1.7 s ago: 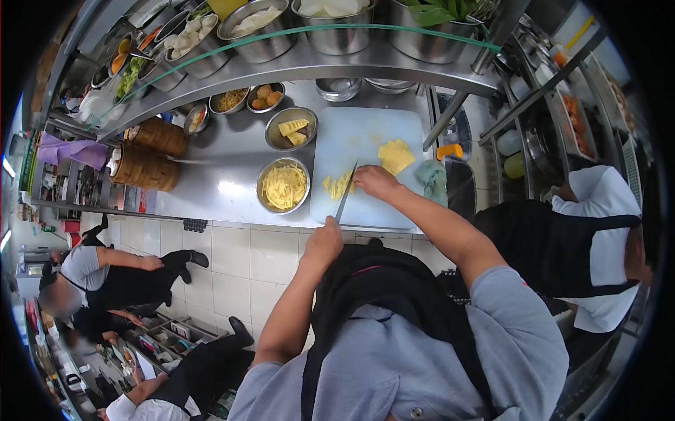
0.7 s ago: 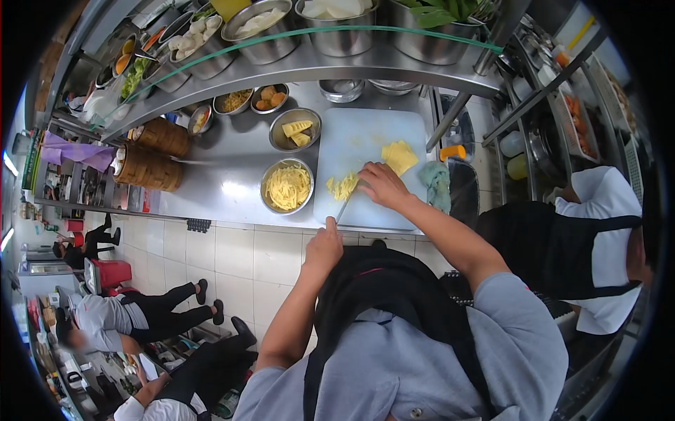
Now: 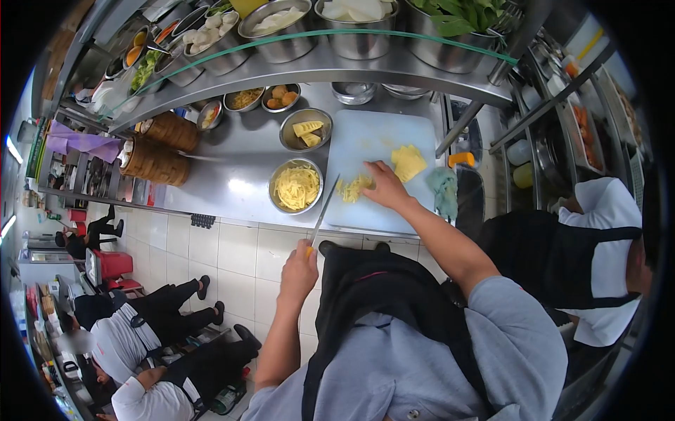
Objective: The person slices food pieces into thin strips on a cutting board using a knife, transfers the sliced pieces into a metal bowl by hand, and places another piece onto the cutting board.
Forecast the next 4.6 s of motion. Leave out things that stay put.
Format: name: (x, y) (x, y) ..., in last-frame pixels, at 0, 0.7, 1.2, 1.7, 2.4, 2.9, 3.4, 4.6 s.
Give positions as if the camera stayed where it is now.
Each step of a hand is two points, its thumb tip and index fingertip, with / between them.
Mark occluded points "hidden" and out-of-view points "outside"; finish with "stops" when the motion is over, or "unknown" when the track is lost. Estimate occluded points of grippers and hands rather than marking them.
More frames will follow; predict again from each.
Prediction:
knife with orange handle: (319, 223) (350, 225) (276, 222) (274, 221) (333, 224) (352, 232) (283, 234) (307, 223)
bunch of thin yellow strips: (352, 188) (366, 187) (291, 183) hidden hidden hidden hidden hidden
left hand: (315, 252)/(309, 243) (342, 238)/(344, 235) (272, 244)/(271, 243) (263, 243)/(265, 239) (316, 242)/(316, 239) (336, 244)/(341, 249) (272, 249)/(280, 253) (294, 240)/(302, 243)
right hand: (362, 190)/(359, 167) (359, 195)/(367, 176) (300, 190)/(303, 167) (377, 164)/(371, 157) (395, 216)/(394, 204) (380, 202)/(383, 196) (308, 188)/(304, 182) (415, 168)/(422, 159)

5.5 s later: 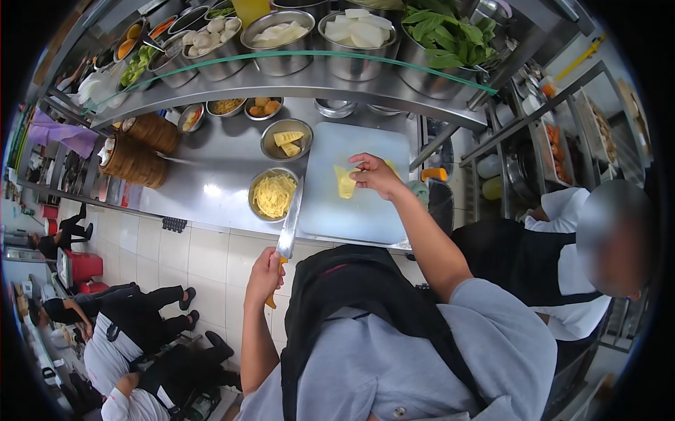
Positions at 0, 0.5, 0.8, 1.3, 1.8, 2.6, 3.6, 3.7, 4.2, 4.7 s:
knife with orange handle: (287, 236) (289, 240) (303, 238) (303, 238) (303, 238) (302, 238) (304, 241) (304, 241) (304, 242) (299, 244)
yellow bamboo shoot slice: (345, 182) (341, 193) (341, 193) (341, 193) (341, 193) (341, 193) (336, 191) (338, 187) (336, 185) (329, 202)
yellow bamboo shoot slice: hidden (382, 175) (380, 174) (378, 178) (377, 178) (355, 165) (336, 188) (337, 186) (335, 185) (329, 203)
left hand: (277, 253)/(283, 256) (281, 258)/(286, 261) (292, 256)/(296, 259) (293, 256)/(298, 259) (293, 257)/(298, 261) (293, 256)/(297, 260) (293, 259)/(298, 263) (293, 258)/(298, 263) (293, 261)/(298, 266) (289, 262)/(294, 264)
right hand: (350, 176)/(349, 162) (391, 175)/(397, 171) (383, 178)/(392, 169) (379, 183)/(387, 172) (378, 195)/(380, 181) (362, 164)/(359, 161) (336, 208)/(337, 202) (338, 206)/(336, 200) (341, 188)/(337, 185) (346, 192)/(338, 195)

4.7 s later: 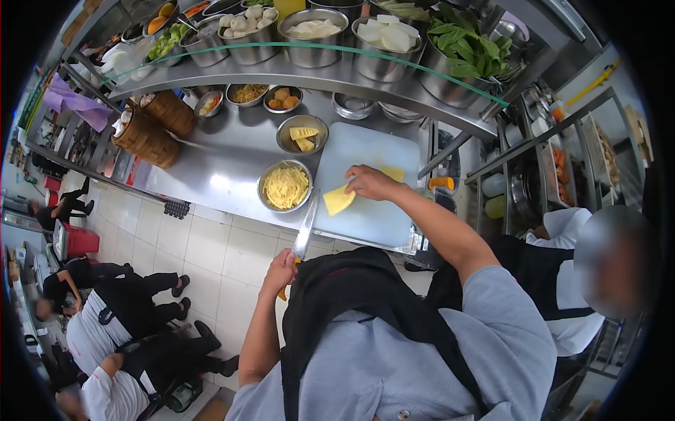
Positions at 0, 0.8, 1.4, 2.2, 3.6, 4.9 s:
knife with orange handle: (304, 237) (305, 235) (310, 229) (316, 226) (324, 216) (330, 210)
left hand: (292, 254)/(297, 256) (295, 251)/(299, 255) (305, 252)/(299, 247) (305, 249)/(302, 242) (312, 236)/(311, 232) (317, 230)/(313, 228)
right hand: (357, 190)/(349, 192) (347, 196)/(347, 188) (344, 204)/(342, 202) (343, 200)/(340, 196) (343, 200)/(343, 193) (349, 199)/(346, 191)

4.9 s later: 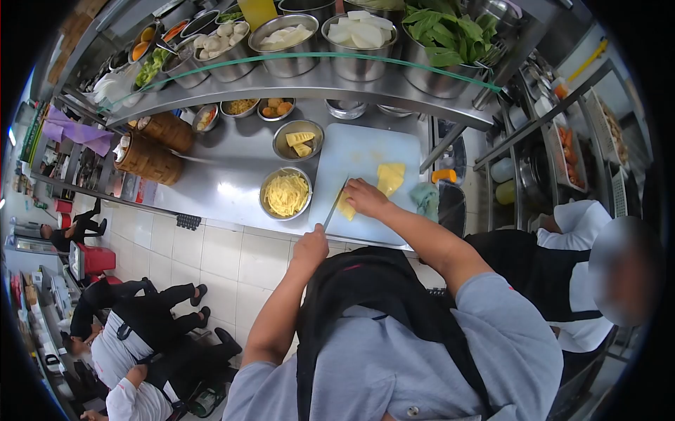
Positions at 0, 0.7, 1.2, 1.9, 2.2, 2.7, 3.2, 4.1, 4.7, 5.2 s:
knife with orange handle: (331, 214) (332, 214) (336, 216) (337, 215) (336, 217) (338, 210) (336, 215) (327, 217) (327, 226) (318, 228)
yellow bamboo shoot slice: (346, 205) (346, 205) (346, 205) (346, 205) (346, 205) (346, 205) (346, 205) (337, 201) (338, 202) (333, 198)
yellow bamboo shoot slice: (346, 205) (346, 205) (346, 205) (346, 205) (346, 205) (346, 205) (346, 205) (337, 201) (338, 202) (333, 198)
left hand: (320, 235)/(316, 233) (324, 234)/(319, 232) (328, 237)/(324, 234) (329, 235)/(324, 234) (328, 237)/(323, 236) (328, 230)/(322, 228) (326, 233)/(321, 232) (323, 236)/(314, 236) (320, 250)/(314, 246) (315, 251)/(307, 250)
right hand: (349, 201)/(346, 193) (351, 200)/(348, 191) (353, 196)/(348, 190) (354, 197)/(352, 191) (355, 195)/(354, 190) (358, 194)/(357, 190) (358, 197)/(358, 192) (340, 195)/(341, 184) (348, 209)/(345, 207) (337, 204)/(338, 205)

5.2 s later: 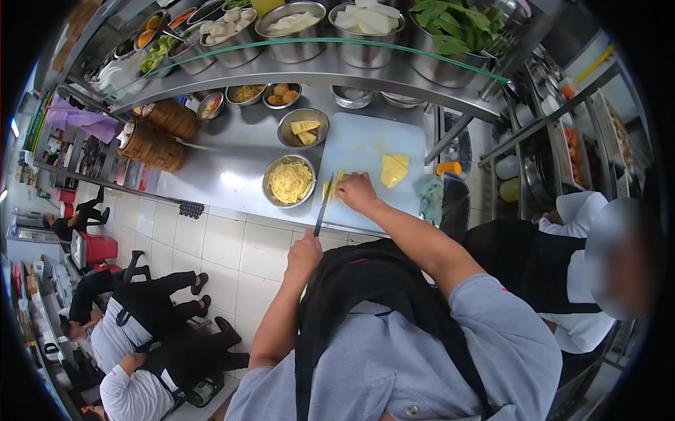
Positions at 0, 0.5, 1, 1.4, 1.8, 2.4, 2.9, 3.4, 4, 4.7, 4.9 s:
knife with orange handle: (321, 216) (322, 213) (332, 217) (336, 211) (338, 209) (338, 209) (342, 210) (344, 208) (346, 210) (349, 207) (347, 202)
left hand: (317, 239)/(309, 238) (313, 234)/(307, 234) (323, 243)/(319, 240) (327, 234)/(324, 232) (329, 233)/(325, 230) (331, 234)/(327, 232) (337, 232)/(331, 232) (339, 228)/(334, 228) (339, 234)/(336, 233) (342, 230)/(338, 228) (340, 226)/(336, 224)
right hand: (340, 192)/(342, 194) (357, 193)/(352, 193) (357, 194)/(350, 193) (357, 195)/(350, 193) (356, 194)/(350, 192) (360, 194)/(355, 193) (362, 190)/(356, 190) (361, 189)/(356, 185) stops

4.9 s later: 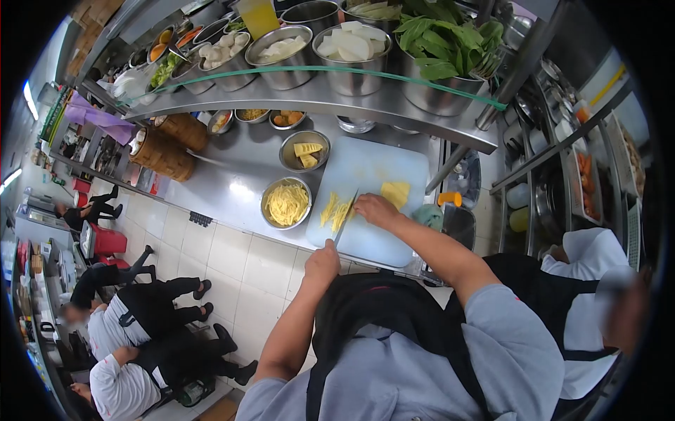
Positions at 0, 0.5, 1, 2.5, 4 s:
knife with orange handle: (341, 228) (344, 232) (343, 230) (337, 240) (329, 242)
right hand: (357, 211)/(357, 209) (358, 210)/(359, 210) (359, 210)/(361, 210) (346, 234)/(338, 230) (341, 220)/(353, 200)

